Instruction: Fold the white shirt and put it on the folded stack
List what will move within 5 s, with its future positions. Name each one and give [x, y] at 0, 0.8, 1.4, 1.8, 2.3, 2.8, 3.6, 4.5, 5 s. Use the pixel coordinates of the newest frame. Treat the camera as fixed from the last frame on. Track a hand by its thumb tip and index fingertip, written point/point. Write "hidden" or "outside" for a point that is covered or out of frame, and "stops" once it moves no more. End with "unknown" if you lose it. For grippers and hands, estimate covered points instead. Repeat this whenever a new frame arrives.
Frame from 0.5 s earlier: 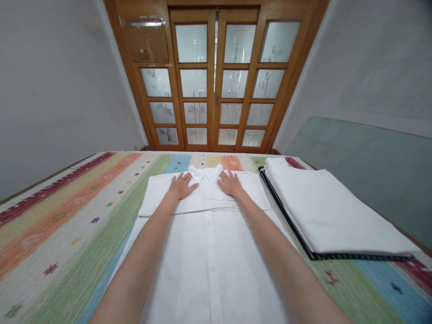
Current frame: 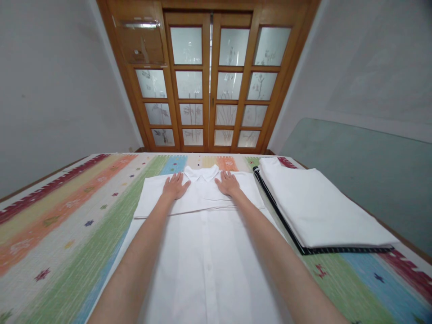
left hand: [189, 182]/[182, 174] [177, 182]/[174, 176] [158, 184]/[155, 178] [176, 187]/[173, 183] [182, 185]/[171, 178] [174, 191]/[172, 182] [178, 192]/[174, 184] [169, 197]/[167, 188] [168, 198]/[168, 189]
right hand: [216, 179]/[222, 172] [232, 180]/[239, 173] [233, 180]/[241, 173] [234, 181]/[230, 176] [226, 183]/[232, 176] [223, 193]/[227, 180] [220, 191]/[229, 181] [227, 195]/[230, 184] [228, 197]/[230, 186]

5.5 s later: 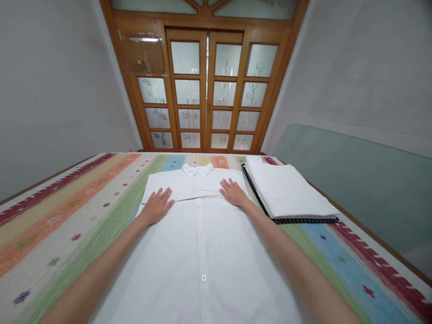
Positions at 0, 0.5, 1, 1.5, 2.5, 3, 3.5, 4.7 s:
left hand: [171, 202]/[171, 192] [158, 224]/[160, 209] [150, 239]/[153, 221] [132, 220]/[135, 217] [140, 228]/[140, 226] [140, 227]/[138, 225] [139, 233]/[137, 233] unknown
right hand: [220, 190]/[220, 183] [233, 220]/[227, 207] [246, 290]/[230, 257] [234, 239]/[233, 218] [255, 216]/[253, 204] [255, 219]/[255, 201] [259, 222]/[257, 207] [287, 266]/[273, 245]

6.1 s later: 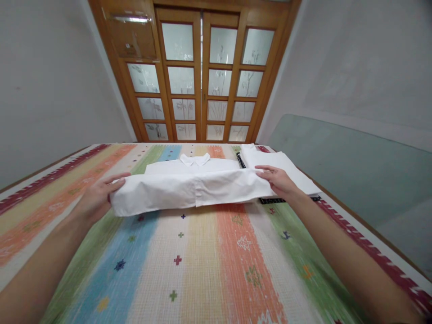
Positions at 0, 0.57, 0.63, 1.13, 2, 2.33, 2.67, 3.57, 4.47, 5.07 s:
white button-up shirt: [196, 185] [195, 182] [194, 181] [194, 186] [193, 212] [193, 213] [193, 212] stops
left hand: [130, 181]/[131, 176] [136, 198]/[133, 187] [138, 200]/[130, 188] [138, 207]/[132, 197] [111, 254]/[117, 223] [113, 242]/[127, 221] [110, 235]/[125, 225] [135, 186]/[132, 197] [135, 184]/[133, 191] [139, 189]/[133, 193]
right hand: [255, 174]/[255, 168] [248, 196]/[247, 175] [248, 199]/[247, 178] [252, 199]/[243, 183] [270, 224]/[261, 213] [270, 217]/[257, 212] [268, 206]/[258, 206] [243, 175]/[244, 180] [238, 173]/[240, 175] [238, 175]/[240, 175]

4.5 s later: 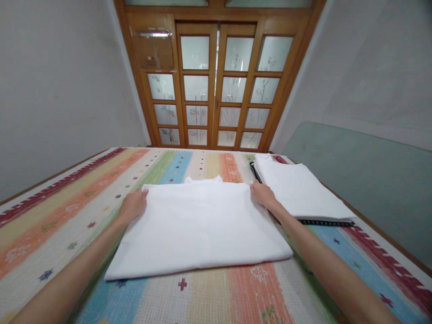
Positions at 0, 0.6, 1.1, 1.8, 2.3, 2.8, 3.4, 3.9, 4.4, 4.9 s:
left hand: [146, 191]/[143, 197] [148, 196]/[143, 199] [148, 199]/[143, 193] [200, 213]/[203, 203] [174, 216]/[174, 203] [162, 224]/[165, 209] [215, 265]/[218, 229] [207, 265]/[214, 234] [209, 235]/[209, 211] [202, 214]/[205, 203]
right hand: [252, 186]/[254, 187] [252, 188]/[254, 188] [254, 189]/[252, 187] [202, 245]/[204, 215] [238, 220]/[241, 205] [252, 235]/[248, 215] [212, 257]/[208, 227] [235, 231]/[232, 211] [245, 232]/[243, 214] [202, 256]/[201, 223]

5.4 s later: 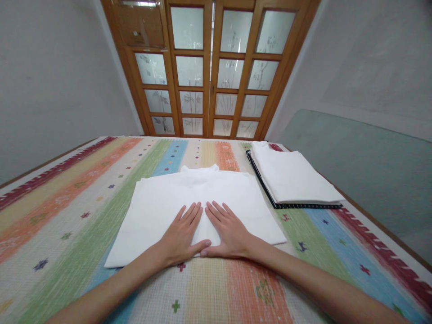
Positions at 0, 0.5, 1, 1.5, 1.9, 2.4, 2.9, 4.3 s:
left hand: [208, 243]/[205, 209] [177, 259]/[181, 215] [152, 241]/[157, 214] [157, 212]/[149, 197] [156, 203]/[144, 192] [158, 195]/[147, 186] [214, 220]/[207, 204] [206, 221]/[208, 206]
right hand: [203, 259]/[204, 209] [235, 254]/[226, 214] [252, 235]/[242, 213] [235, 206]/[238, 192] [234, 188]/[241, 179] [234, 184]/[242, 176] [188, 196]/[186, 185] [194, 177]/[198, 173]

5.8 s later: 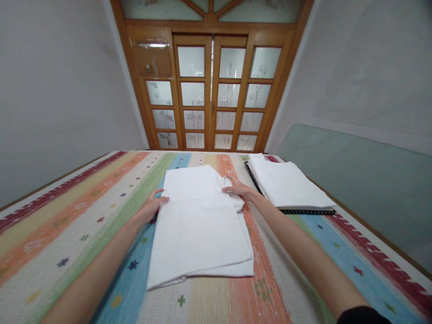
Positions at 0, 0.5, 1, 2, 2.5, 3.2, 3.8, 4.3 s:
white button-up shirt: [199, 216] [198, 218] [200, 215] [205, 212] [205, 206] [205, 219] stops
left hand: [171, 199]/[165, 190] [176, 203]/[174, 195] [169, 190]/[167, 181] [165, 192]/[167, 190] [164, 179]/[158, 186] [181, 190]/[175, 195] [175, 216]/[169, 208] [176, 219]/[173, 213]
right hand: [221, 190]/[225, 177] [222, 196]/[217, 188] [228, 187]/[224, 175] [233, 176]/[233, 172] [248, 171]/[245, 170] [233, 188]/[232, 186] [222, 257]/[218, 241] [231, 252]/[222, 246]

